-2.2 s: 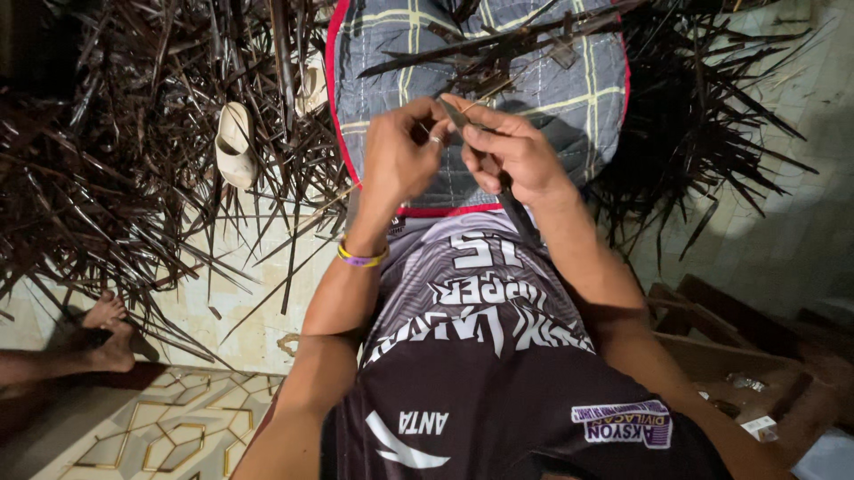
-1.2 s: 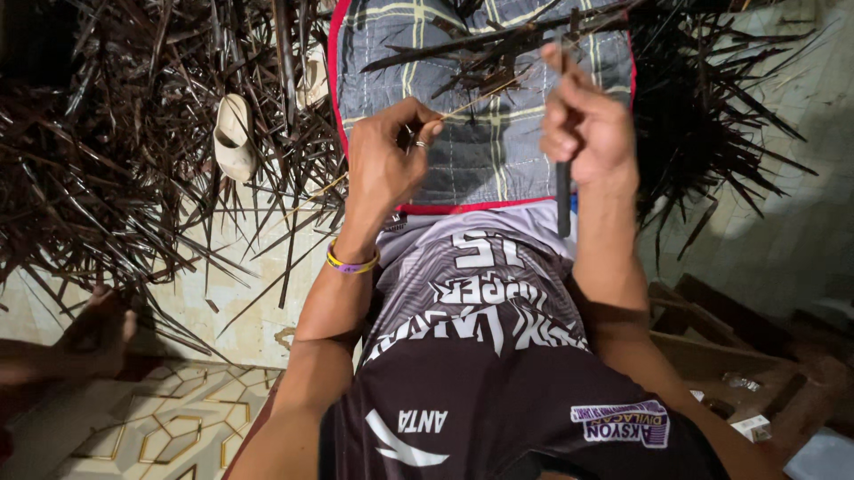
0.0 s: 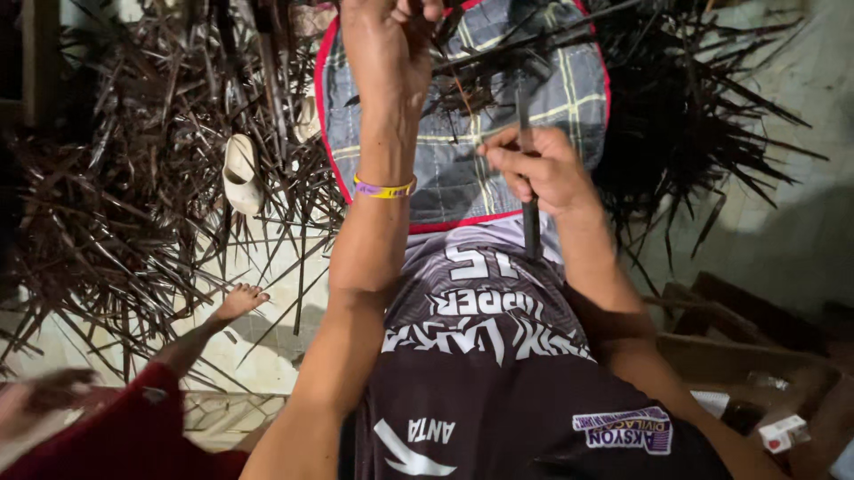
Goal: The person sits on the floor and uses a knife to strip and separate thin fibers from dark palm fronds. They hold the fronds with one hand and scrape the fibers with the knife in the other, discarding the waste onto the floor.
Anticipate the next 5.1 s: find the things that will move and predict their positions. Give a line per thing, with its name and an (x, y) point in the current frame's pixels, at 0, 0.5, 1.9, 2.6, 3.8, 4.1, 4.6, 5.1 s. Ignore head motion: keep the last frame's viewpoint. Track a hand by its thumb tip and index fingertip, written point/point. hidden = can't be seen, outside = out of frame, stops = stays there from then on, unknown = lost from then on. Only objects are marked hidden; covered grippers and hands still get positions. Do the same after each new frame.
black-handled knife: (527, 167) (557, 212) (607, 120) (500, 117) (530, 57) (548, 123) stops
thin tan palm midrib: (447, 64) (465, 79) hidden hidden hidden hidden hidden hidden
bunch of dark leaf scraps: (483, 63) (483, 63) (483, 63) (478, 62) (431, 2) (429, 12) stops
left hand: outside/(391, 5) outside (399, 90)/(383, 78) (394, 93)/(380, 85) (417, 93)/(406, 88) (427, 83)/(409, 74) (324, 6)/outside (303, 33)/outside
right hand: (493, 156)/(486, 152) (512, 197)/(513, 196) (565, 99)/(579, 94) (459, 130)/(491, 126) (486, 34)/(497, 45) (519, 75)/(495, 85) (525, 75)/(496, 87) (525, 72)/(498, 87)

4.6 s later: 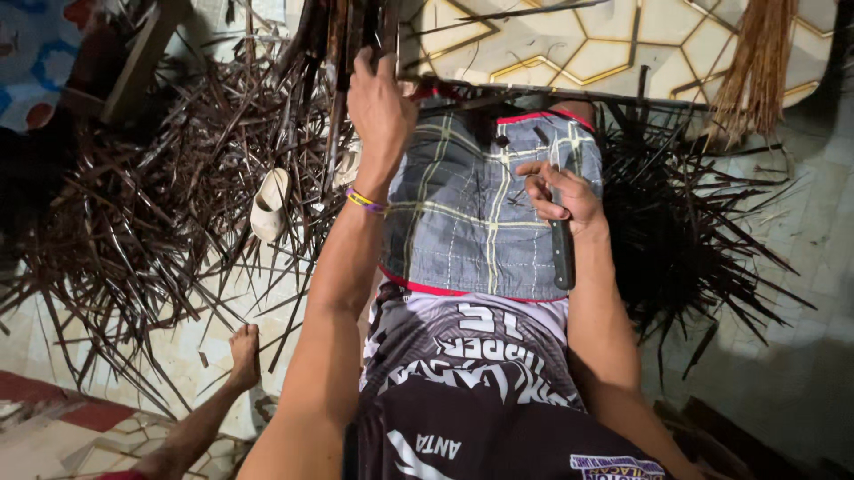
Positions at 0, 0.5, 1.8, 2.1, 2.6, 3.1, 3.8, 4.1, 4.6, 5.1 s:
black-handled knife: (559, 213) (560, 212) (560, 203) (562, 204) (563, 204) (559, 200) (545, 196) (548, 197) (524, 202) (520, 202)
long dark palm leaflet: hidden hidden (480, 175) (501, 162) (461, 178) (414, 180) (437, 188) (470, 155) (466, 160) (461, 166)
left hand: (388, 86)/(389, 58) (368, 102)/(361, 69) (409, 213)/(424, 204) (373, 214)/(383, 182) (532, 167)/(537, 174) (429, 164)/(429, 164) (514, 155)/(510, 142) (487, 152)/(494, 148) (505, 160)/(502, 165) (504, 154)/(494, 165)
right hand: (544, 166)/(518, 172) (544, 164)/(519, 172) (563, 149)/(543, 131) (569, 153)/(549, 134) (567, 157)/(543, 138) (562, 150)/(553, 127) (543, 147)/(537, 159) (558, 153)/(547, 164) (520, 169)/(514, 180) (514, 169)/(509, 182)

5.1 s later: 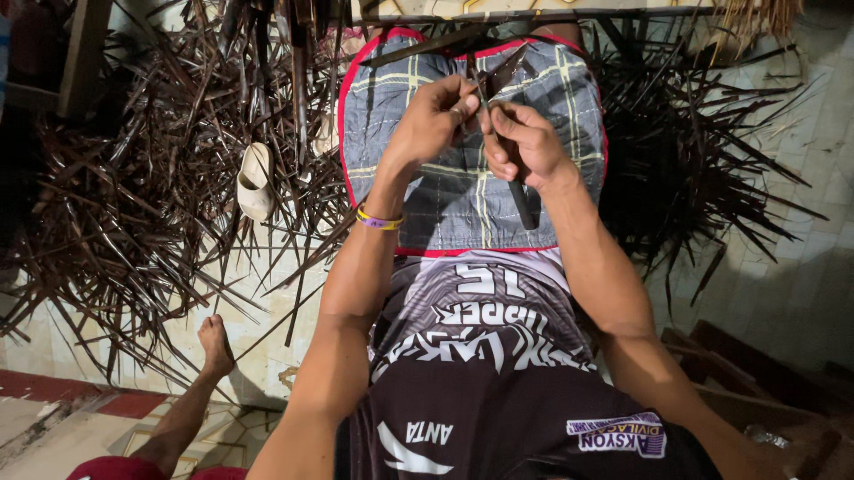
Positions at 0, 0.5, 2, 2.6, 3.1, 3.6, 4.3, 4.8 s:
black-handled knife: (503, 151) (508, 151) (516, 156) (527, 145) (513, 156) (513, 165) (536, 158) (532, 158)
long dark palm leaflet: (434, 117) (427, 130) (431, 145) (402, 163) (408, 148) (415, 153) (404, 170) (395, 188)
left hand: (480, 98)/(470, 112) (471, 113)/(472, 121) (462, 127)/(471, 135) (431, 142)/(447, 149) (438, 114)/(438, 126) (461, 129)/(462, 135) (447, 137)/(452, 145) (458, 137)/(452, 152)
right hand: (492, 114)/(488, 130) (484, 126)/(486, 143) (491, 119)/(484, 112) (508, 111)/(501, 86) (493, 131)/(493, 137) (491, 142)/(492, 145) (516, 124)/(502, 102) (511, 126)/(491, 99)

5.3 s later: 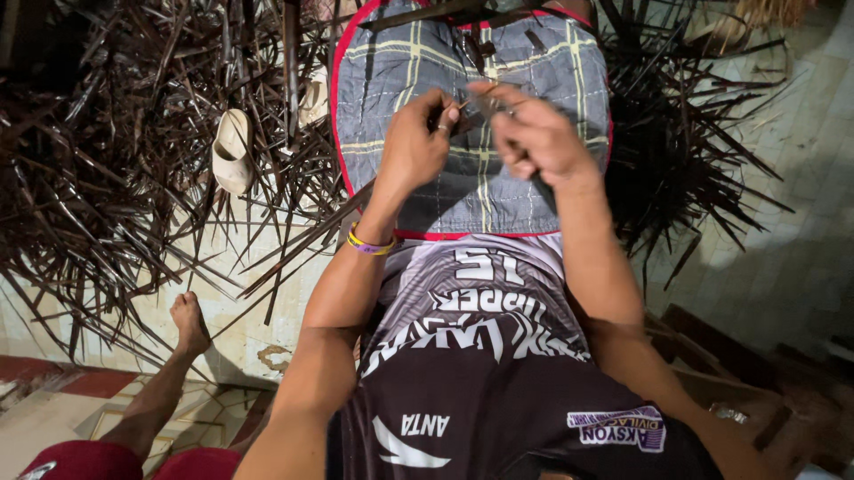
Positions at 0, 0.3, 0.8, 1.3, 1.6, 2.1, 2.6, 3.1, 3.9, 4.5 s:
black-handled knife: (523, 149) (538, 143) (538, 128) (562, 111) (571, 108) (513, 143) (512, 142) (514, 144) (520, 142) (523, 142)
long dark palm leaflet: (392, 168) (394, 161) (322, 143) (427, 120) (421, 114) (444, 108) (454, 113) (462, 121) (464, 127) (446, 142)
left hand: (452, 112)/(450, 122) (458, 117)/(458, 136) (438, 101)/(434, 108) (458, 109)/(449, 130) (439, 99)/(440, 115) (475, 99)/(466, 115) (486, 106)/(475, 122) (483, 122)/(487, 133) (492, 117)/(487, 134) (479, 116)/(495, 108)
right hand: (495, 121)/(475, 86) (520, 97)/(498, 72) (503, 106)/(509, 108) (540, 75)/(537, 77) (602, 63)/(551, 72) (495, 110)/(492, 136) (498, 114)/(495, 139) (497, 122)/(492, 133) (499, 115)/(500, 130) (502, 114)/(487, 90)

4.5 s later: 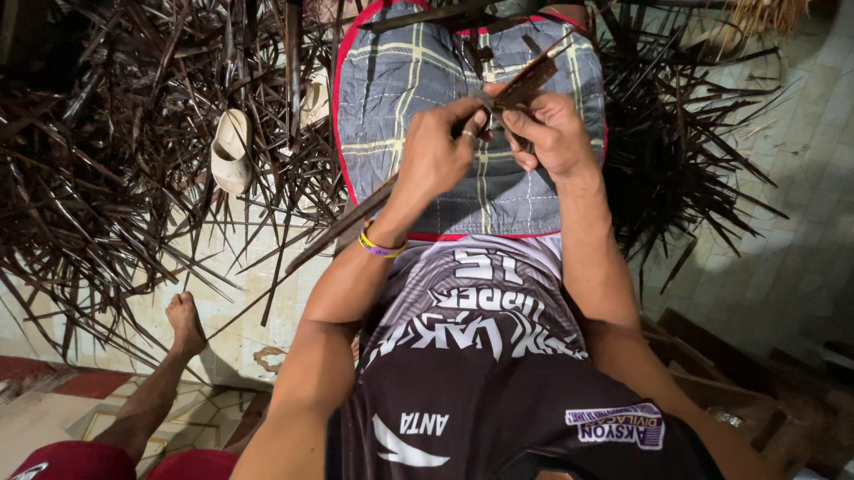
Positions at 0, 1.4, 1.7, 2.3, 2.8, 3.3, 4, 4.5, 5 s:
black-handled knife: (523, 144) (504, 152) (532, 139) (512, 147) (553, 136) (530, 143) (503, 158) stops
long dark palm leaflet: (447, 143) (447, 131) (437, 140) (438, 135) (412, 128) (431, 138) (447, 122) (455, 136) (459, 136)
left hand: (480, 118)/(495, 110) (452, 129)/(463, 136) (458, 124)/(460, 144) (452, 122)/(450, 141) (425, 114)/(430, 131) (448, 133)/(441, 146) (463, 122)/(456, 137) (472, 138)/(474, 141) (471, 148)/(477, 151)
right hand: (502, 115)/(488, 92) (484, 125)/(464, 103) (516, 99)/(496, 99) (481, 119)/(459, 108) (539, 85)/(517, 88) (515, 95)/(490, 67) (480, 134)/(461, 101) (485, 139)/(466, 107) (486, 134)/(469, 111)

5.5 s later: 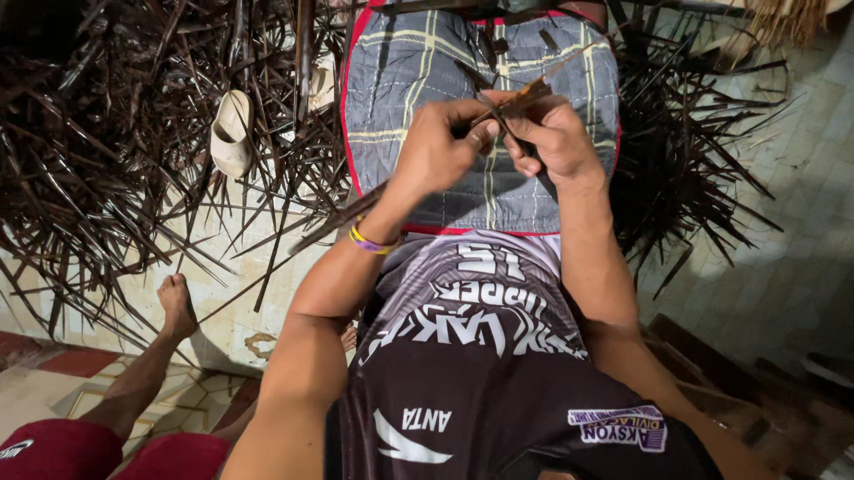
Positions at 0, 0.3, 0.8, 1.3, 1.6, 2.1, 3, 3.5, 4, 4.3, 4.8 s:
black-handled knife: (522, 144) (511, 153) (560, 131) (517, 156) (519, 155) (545, 142) (563, 119) (512, 154) (514, 158) (561, 124) (551, 142)
long dark palm leaflet: (464, 131) (459, 129) (434, 134) (448, 126) (473, 124) (457, 131) (436, 101) (462, 112) (457, 114) (451, 127) (454, 118)
left hand: (493, 125)/(495, 139) (483, 114)/(493, 113) (460, 125)/(471, 128) (465, 107)/(457, 122) (485, 110)/(481, 127) (474, 121)/(473, 137) (446, 82)/(457, 105) (474, 112)/(466, 114) (472, 113)/(461, 125) (461, 122)/(451, 137) (463, 123)/(462, 117)
right hand: (507, 120)/(489, 95) (499, 114)/(489, 115) (556, 79)/(546, 53) (497, 124)/(470, 90) (503, 118)/(483, 117) (537, 81)/(534, 123) (518, 109)/(561, 95) (489, 114)/(483, 119) (490, 120)/(470, 103) (563, 72)/(534, 54) (545, 81)/(519, 67)

